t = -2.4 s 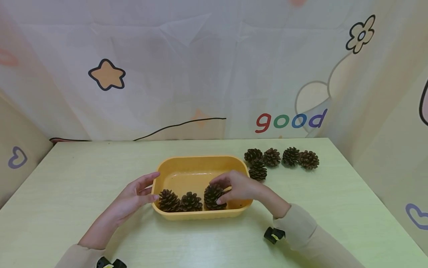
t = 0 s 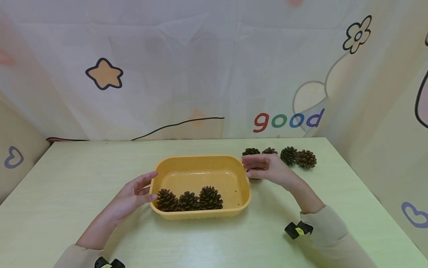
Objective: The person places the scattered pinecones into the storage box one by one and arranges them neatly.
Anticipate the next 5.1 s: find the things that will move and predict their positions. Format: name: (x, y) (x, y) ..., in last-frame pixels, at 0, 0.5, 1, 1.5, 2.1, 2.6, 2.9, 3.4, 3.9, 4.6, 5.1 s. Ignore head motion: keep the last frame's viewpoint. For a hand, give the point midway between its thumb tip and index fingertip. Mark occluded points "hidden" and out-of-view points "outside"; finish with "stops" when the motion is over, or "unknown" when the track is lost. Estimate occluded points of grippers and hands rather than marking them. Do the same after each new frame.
round dark pinecone: (254, 170) (254, 170) (254, 170) (254, 170) (255, 170) (255, 170) (255, 171) (256, 173) (259, 172) (257, 174) (246, 177)
right hand: (244, 164) (259, 162) (262, 159) (258, 161) (256, 162) (255, 163) (256, 165) (257, 167) (261, 166) (259, 167) (248, 171)

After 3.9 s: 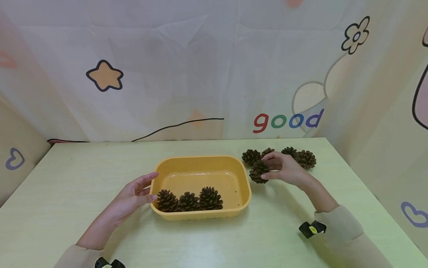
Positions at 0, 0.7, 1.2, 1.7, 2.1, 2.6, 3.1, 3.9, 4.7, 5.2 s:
round dark pinecone: (259, 172) (257, 174) (246, 178) (237, 182) (234, 184) (232, 190) (231, 196) stops
right hand: (261, 166) (259, 167) (248, 171) (238, 175) (235, 178) (232, 183) (230, 191) (232, 194) (239, 180) (263, 168)

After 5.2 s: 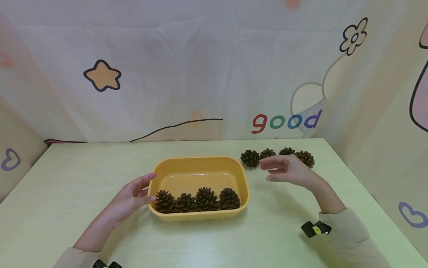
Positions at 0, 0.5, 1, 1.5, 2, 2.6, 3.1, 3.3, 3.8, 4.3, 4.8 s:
reddish-brown pinecone: (305, 159) (305, 159) (305, 159) (305, 159) (305, 161) (303, 160) (303, 159) (305, 160) (305, 164) (301, 164) (287, 165)
right hand: (262, 169) (289, 158) (306, 151) (305, 154) (301, 159) (301, 159) (299, 159) (299, 160) (302, 157) (296, 157) (285, 159)

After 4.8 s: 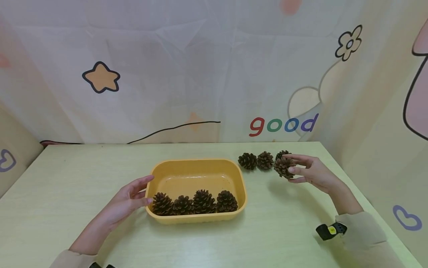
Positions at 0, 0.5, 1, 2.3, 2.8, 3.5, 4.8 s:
reddish-brown pinecone: (284, 167) (267, 169) (246, 166) (189, 175) (175, 177) (169, 181) (165, 188)
right hand: (282, 161) (265, 162) (247, 159) (196, 168) (180, 172) (174, 176) (182, 175)

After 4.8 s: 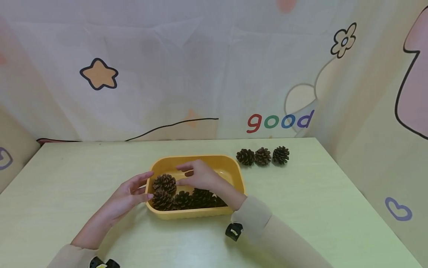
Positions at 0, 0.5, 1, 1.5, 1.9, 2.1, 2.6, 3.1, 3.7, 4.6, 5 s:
dark greenish pinecone: (281, 156) (281, 156) (281, 156) (281, 156) (281, 156) (281, 156) (281, 156) (278, 154) (279, 152) (271, 152) (252, 156)
right hand: (181, 172) (213, 158) (244, 147) (272, 143) (285, 142) (286, 142) (282, 145) (278, 149) (278, 147) (272, 147) (255, 152)

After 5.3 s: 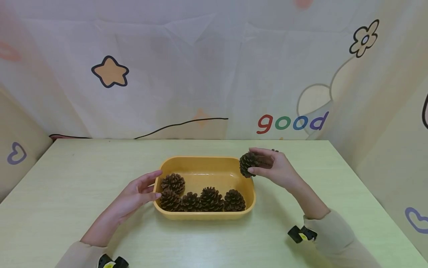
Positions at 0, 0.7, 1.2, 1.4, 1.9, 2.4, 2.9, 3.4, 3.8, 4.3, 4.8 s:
dark greenish pinecone: (249, 165) (219, 171) (204, 174) (198, 175) (195, 177) (194, 180) stops
right hand: (249, 158) (220, 164) (205, 168) (199, 169) (196, 171) (195, 174) (196, 174) (196, 175) (196, 174) (207, 166) (228, 159)

